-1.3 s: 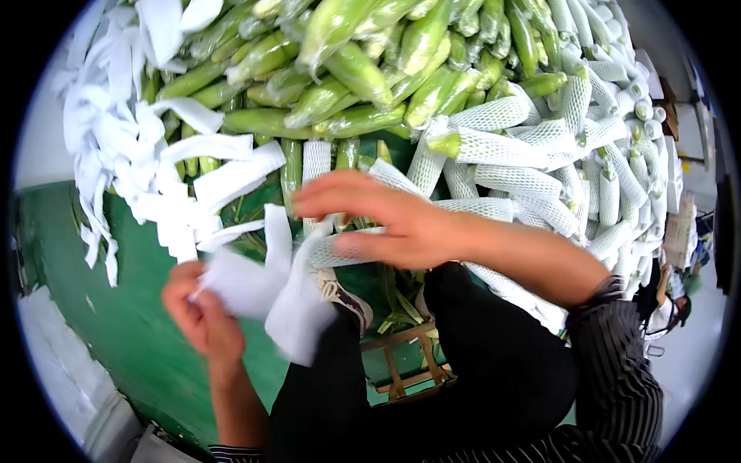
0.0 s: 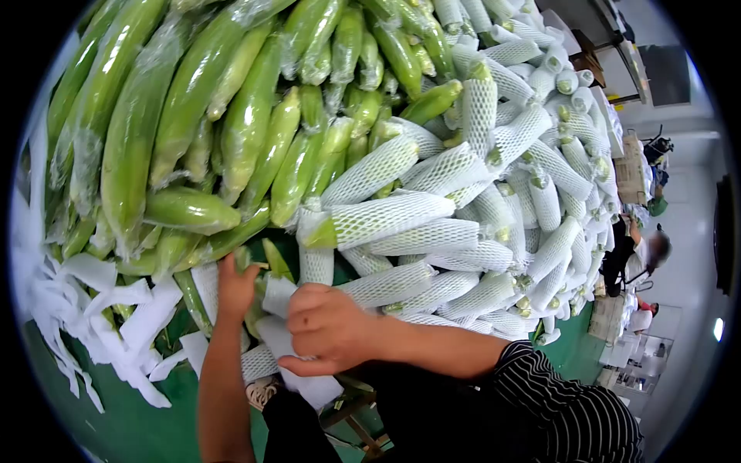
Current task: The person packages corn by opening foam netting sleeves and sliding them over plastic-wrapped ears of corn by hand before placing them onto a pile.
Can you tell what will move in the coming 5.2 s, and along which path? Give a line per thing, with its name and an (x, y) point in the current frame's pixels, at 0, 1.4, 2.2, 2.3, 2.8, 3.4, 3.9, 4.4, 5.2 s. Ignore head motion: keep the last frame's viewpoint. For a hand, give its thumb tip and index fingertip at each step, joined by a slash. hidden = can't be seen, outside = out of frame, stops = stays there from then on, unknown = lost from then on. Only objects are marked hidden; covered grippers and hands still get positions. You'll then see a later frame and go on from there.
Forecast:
white foam net sleeve: (279, 296) (263, 275) (220, 336) (241, 326) (210, 279) (202, 253) (234, 257) (484, 199) (484, 199)
white foam net sleeve: (303, 365) (321, 352) stops
plastic-wrapped ear of corn: (255, 303) hidden hidden (251, 345) (218, 325) (228, 302) (237, 311) (474, 203) (474, 203)
left hand: (253, 267)/(234, 249) (224, 373)/(224, 360) (219, 348)/(221, 341) (223, 351)/(225, 346) (218, 354)/(185, 317) (215, 348)/(180, 302) (238, 406)/(206, 366) (321, 360)/(310, 334) (314, 354)/(307, 339)
right hand: (289, 361)/(313, 351) (214, 340)/(206, 330) (236, 323)/(236, 321) (254, 328)/(254, 323) (231, 313)/(217, 311) (218, 285)/(225, 225) (244, 389)/(224, 299) (382, 228)/(385, 201) (434, 101)/(446, 68)

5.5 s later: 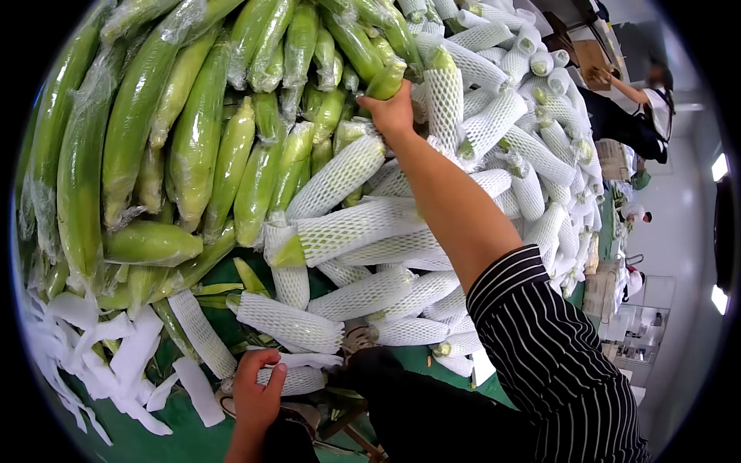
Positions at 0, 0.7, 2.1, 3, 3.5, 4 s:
white foam net sleeve: (198, 390) (198, 390) (242, 425) (294, 376) (314, 406) (222, 316)
plastic-wrapped ear of corn: (384, 83) (234, 342) (206, 351) (206, 351) (203, 353) (200, 355)
left hand: (282, 369)/(275, 358) (234, 414)/(198, 380) (196, 389)/(196, 386) (310, 388)/(312, 371) (216, 364)/(209, 356) (171, 368)/(181, 338)
right hand: (363, 100)/(393, 84) (228, 327)/(225, 314) (232, 402)/(212, 377) (263, 334)/(257, 325) (223, 367)/(198, 324) (203, 321)/(194, 310)

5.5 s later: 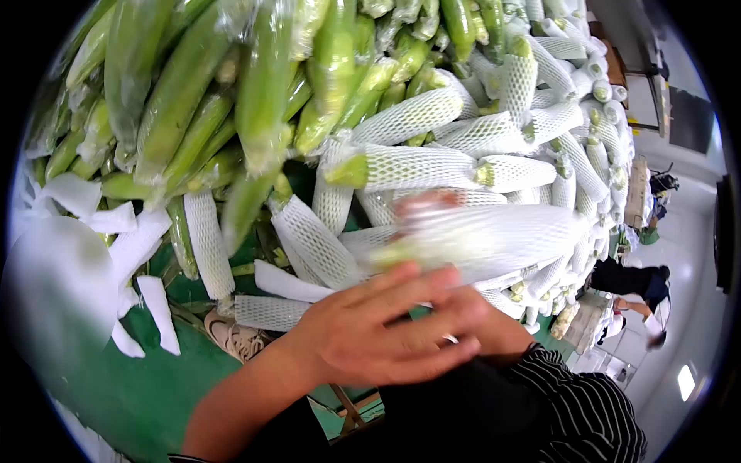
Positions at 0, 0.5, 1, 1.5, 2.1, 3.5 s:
white foam net sleeve: (292, 284) (288, 310) (251, 347) (212, 373) (190, 398) (170, 422)
left hand: (426, 332)/(455, 327) (265, 304)/(243, 284) (252, 332)/(251, 261) (226, 304)/(220, 296) (136, 296)/(147, 297) (192, 374)/(175, 361)
right hand: (442, 202)/(425, 187) (327, 312)/(311, 289) (280, 282)/(274, 247) (223, 316)/(222, 285) (200, 356)/(199, 345) (164, 354)/(149, 339)

